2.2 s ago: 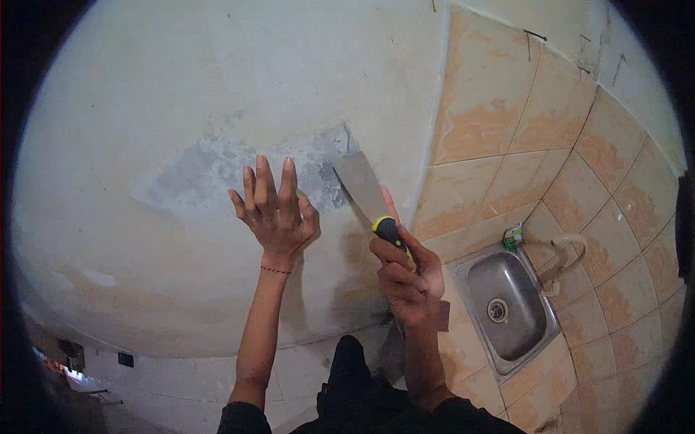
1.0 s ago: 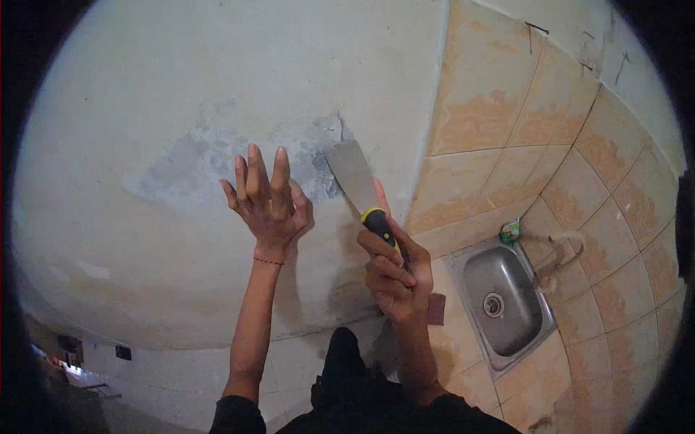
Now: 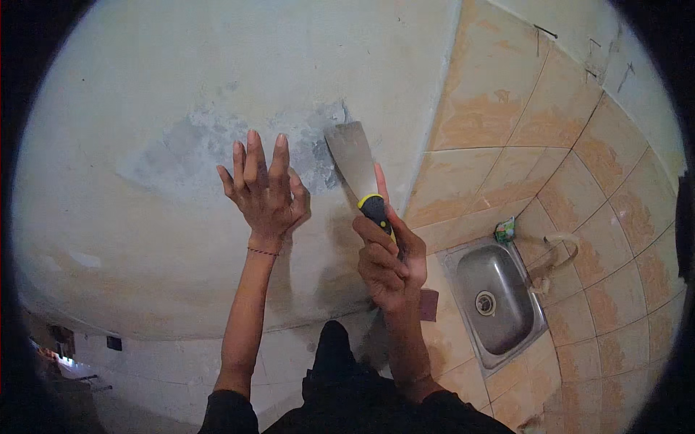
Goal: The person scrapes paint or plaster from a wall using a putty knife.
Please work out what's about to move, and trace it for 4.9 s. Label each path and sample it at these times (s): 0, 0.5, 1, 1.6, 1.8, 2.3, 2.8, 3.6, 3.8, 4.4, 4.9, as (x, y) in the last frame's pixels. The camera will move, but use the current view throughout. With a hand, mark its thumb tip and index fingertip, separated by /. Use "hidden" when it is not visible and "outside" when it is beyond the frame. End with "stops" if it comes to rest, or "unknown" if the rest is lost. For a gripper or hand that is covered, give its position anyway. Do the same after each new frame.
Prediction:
putty knife with black and yellow handle: (365, 190) (368, 194) (366, 200) (374, 218) (370, 201) (371, 221) (357, 214) (373, 205) (378, 200) (375, 205) (374, 205)
right hand: (394, 212)/(376, 188) (400, 215)/(374, 180) (398, 219)/(372, 182) (376, 240)/(380, 206) (368, 223)/(371, 189) (365, 245)/(370, 211) (392, 228)/(361, 195) (400, 219)/(381, 184) (402, 217)/(385, 182) (398, 219)/(381, 186) (397, 218)/(381, 188)

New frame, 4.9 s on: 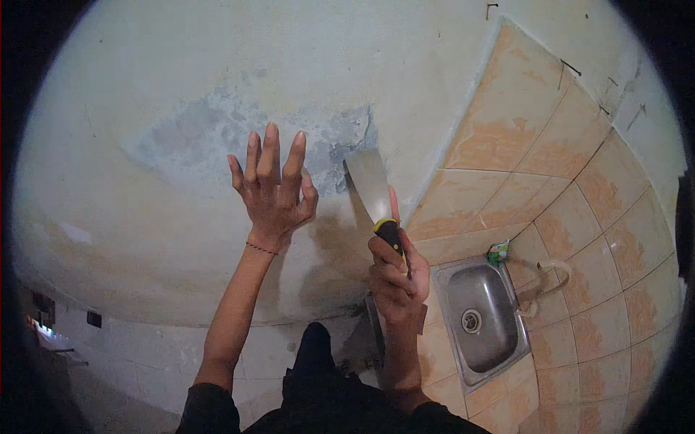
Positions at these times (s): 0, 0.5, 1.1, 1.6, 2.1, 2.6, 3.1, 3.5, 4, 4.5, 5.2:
putty knife with black and yellow handle: (381, 215) (380, 207) (354, 217) (371, 205) (376, 203) (375, 205) (374, 202) (378, 198) (392, 209) (371, 206) (380, 205)
right hand: (403, 231)/(390, 198) (404, 226)/(386, 192) (355, 237)/(359, 198) (376, 225)/(379, 186) (378, 223)/(382, 186) (376, 221)/(381, 182) (379, 221)/(383, 184) (378, 219)/(382, 181) (419, 233)/(389, 199) (390, 224)/(385, 241) (397, 223)/(397, 241)

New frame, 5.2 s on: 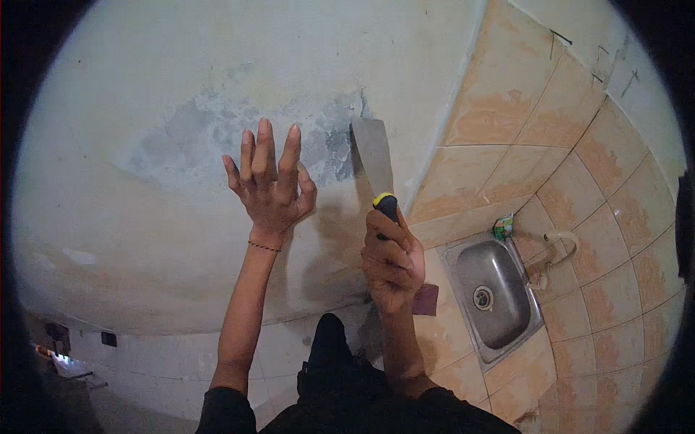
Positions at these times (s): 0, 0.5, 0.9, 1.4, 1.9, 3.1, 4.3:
putty knife with black and yellow handle: (381, 189) (382, 184) (366, 195) (375, 188) (381, 189) (383, 191) (386, 219)
right hand: (401, 205)/(403, 224) (407, 201)/(400, 217) (396, 210)/(384, 226) (399, 208)/(392, 223) (402, 209)/(402, 221) (404, 207)/(404, 219) (401, 235)/(391, 201)

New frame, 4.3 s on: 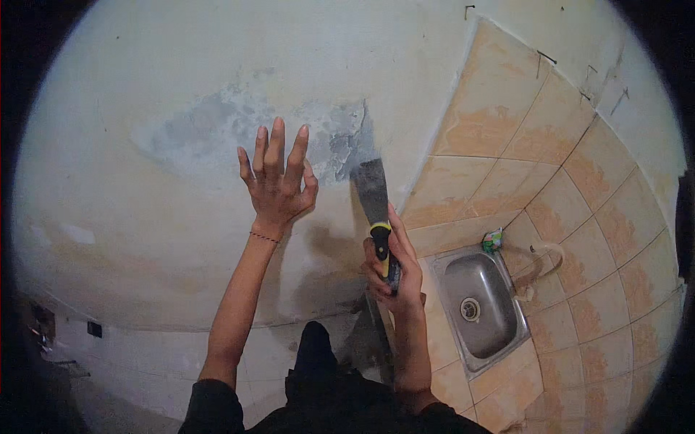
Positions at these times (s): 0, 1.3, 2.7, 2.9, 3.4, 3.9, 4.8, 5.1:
putty knife with black and yellow handle: (379, 219) (374, 185) (393, 206) (396, 200) (393, 199) stops
right hand: (393, 234)/(385, 203) (393, 202)/(382, 187) (379, 227)/(387, 192) (380, 222)/(390, 187) (378, 225)/(389, 184) (376, 230)/(382, 190) stops

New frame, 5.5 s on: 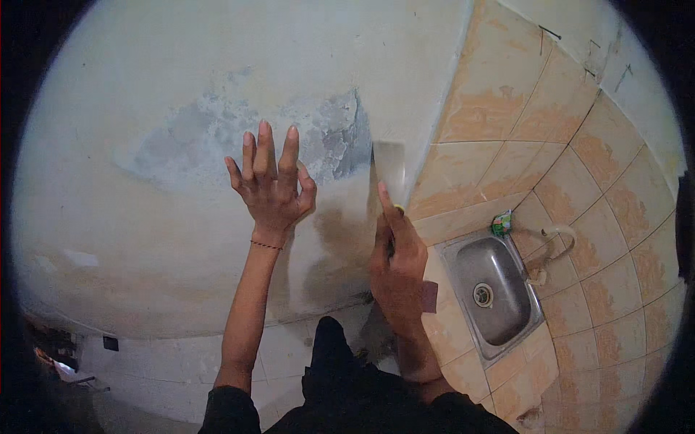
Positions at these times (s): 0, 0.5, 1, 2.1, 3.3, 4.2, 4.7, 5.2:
putty knife with black and yellow handle: (394, 200) (398, 195) (381, 211) (379, 206) (379, 207) (383, 206) stops
right hand: (385, 220)/(387, 184) (384, 219)/(389, 182) (405, 225)/(386, 197) (398, 221)/(396, 229) (399, 219)/(396, 228) (403, 219)/(403, 229) stops

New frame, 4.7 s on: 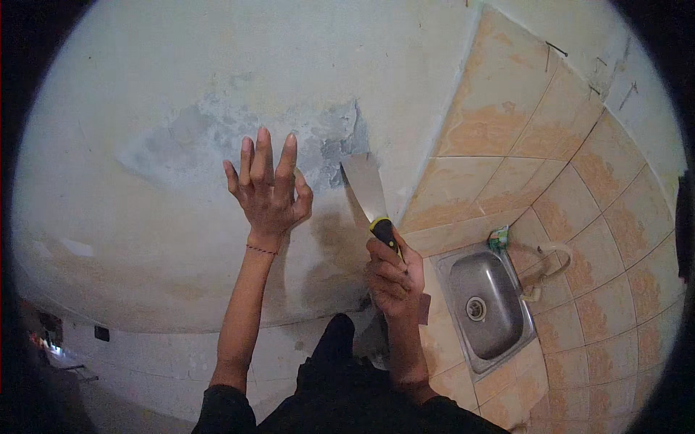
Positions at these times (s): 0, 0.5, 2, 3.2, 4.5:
putty knife with black and yellow handle: (376, 213) (378, 212) (393, 210) stops
right hand: (397, 227)/(393, 241) (396, 226)/(396, 244) (378, 228)/(385, 194) (374, 228)/(381, 194) (377, 230)/(381, 198)

